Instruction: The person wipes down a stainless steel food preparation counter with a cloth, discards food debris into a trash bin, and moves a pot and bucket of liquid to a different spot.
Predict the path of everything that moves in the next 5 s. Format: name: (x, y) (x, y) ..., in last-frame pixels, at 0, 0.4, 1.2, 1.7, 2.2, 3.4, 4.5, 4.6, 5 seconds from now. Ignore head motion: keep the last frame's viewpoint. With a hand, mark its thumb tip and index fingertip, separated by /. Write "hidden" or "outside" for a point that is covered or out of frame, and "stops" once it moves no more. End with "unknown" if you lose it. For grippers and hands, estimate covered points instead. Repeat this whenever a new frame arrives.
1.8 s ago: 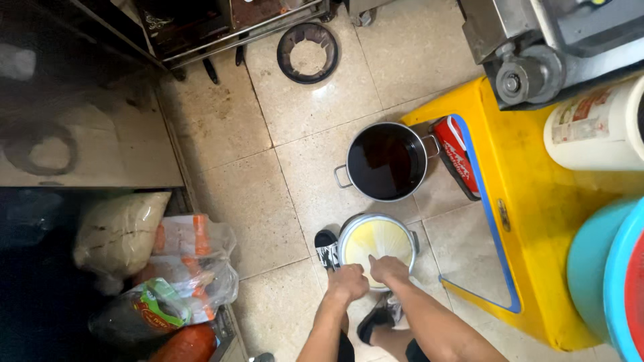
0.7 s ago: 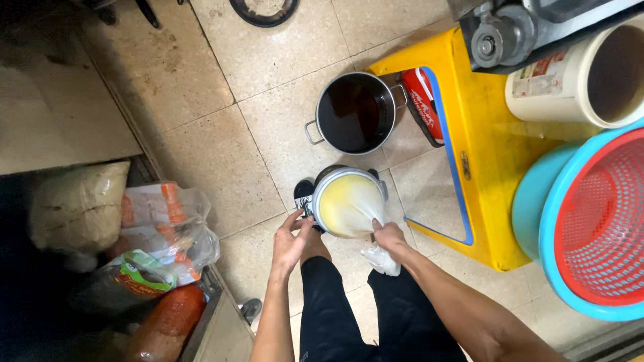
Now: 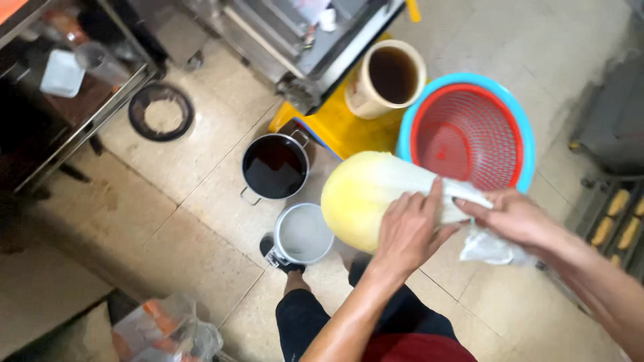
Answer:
white cloth bundle of yellow food: (374, 199) (484, 132) (462, 148) stops
dark patterned rag: hidden hidden hidden hidden hidden hidden outside (352, 49) (371, 245)
left hand: (445, 232)/(430, 187) (601, 132)/(590, 131) (494, 145)/(474, 158) outside outside (169, 95)/(182, 82) (371, 25)/(322, 7) (367, 62)/(327, 41) (370, 268)/(361, 250)
right hand: (458, 205)/(463, 219) (625, 122)/(623, 116) (572, 120)/(562, 117) (361, 299)/(344, 274) outside/(165, 358) outside outside (393, 11)/outside (370, 232)/(363, 231)

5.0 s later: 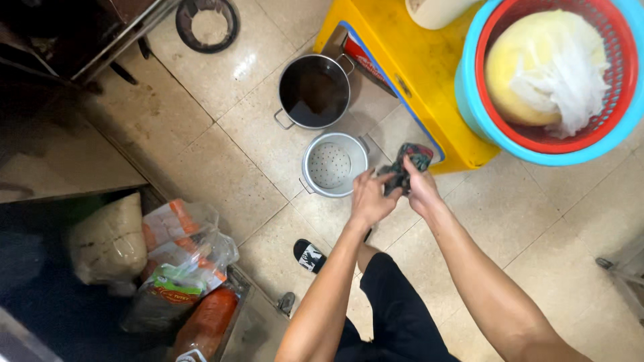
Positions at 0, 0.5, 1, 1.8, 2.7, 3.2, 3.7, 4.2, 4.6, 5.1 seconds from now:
aluminum steamer pot: (335, 164) (335, 164) (337, 165) (250, 145) (250, 48) (241, 44) stops
dark patterned rag: (406, 168) (366, 173) (369, 176) (292, 162) (284, 73) (238, 37) (278, 11) outside outside outside
left hand: (399, 189)/(391, 169) (331, 207)/(325, 203) (303, 198)/(299, 193) (205, 185)/(205, 180) (200, 115)/(201, 113) (223, 69)/(211, 65) (277, 10)/(279, 7) outside outside outside/(9, 29)
right hand: (406, 156)/(399, 157) (363, 171)/(364, 169) (359, 176)/(371, 179) (283, 158)/(293, 163) (273, 68)/(287, 75) (242, 42)/(255, 36) (350, 32)/(344, 33) outside unknown

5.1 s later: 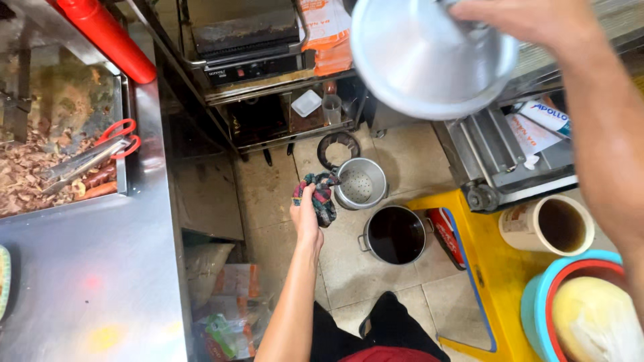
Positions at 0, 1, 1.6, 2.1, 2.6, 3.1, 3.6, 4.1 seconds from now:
white cloth bundle of yellow food: (598, 322) (598, 322) (598, 322) (598, 322) (598, 322) (598, 322) (598, 322) (630, 338)
aluminum pot lid: (433, 52) (360, 179) stops
dark patterned rag: (318, 197) (311, 203) (299, 180) (131, 218) (121, 238) stops
left hand: (311, 185)/(313, 182) (304, 190)/(306, 191) (282, 173)/(273, 171) (110, 214)/(98, 224) (222, 140)/(222, 130) (309, 118)/(320, 120) (398, 184)/(407, 187) (566, 303)/(554, 300)
right hand: (459, 12)/(474, 4) (363, 180)/(370, 181) (311, 163)/(309, 163) (213, 163)/(211, 157) (265, 110)/(258, 107) (411, 109)/(403, 103) (537, 249)/(525, 241) outside

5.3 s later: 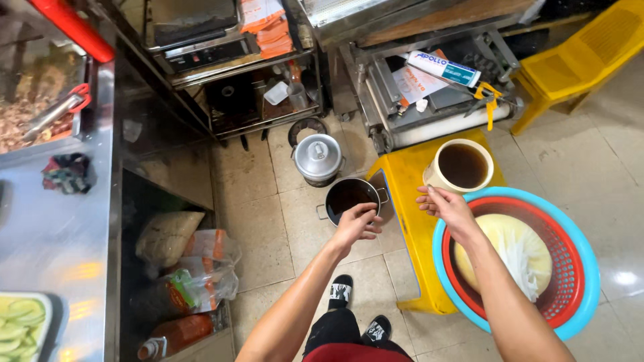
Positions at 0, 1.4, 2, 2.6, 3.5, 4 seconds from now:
white cloth bundle of yellow food: (508, 257) (533, 271) outside outside outside outside
blue basin with red colander: (517, 263) (524, 279) outside outside outside outside
left hand: (372, 210)/(376, 204) (446, 260)/(428, 270) (606, 147)/(587, 161) outside outside outside
right hand: (430, 189)/(420, 191) (597, 255)/(582, 257) outside outside outside outside

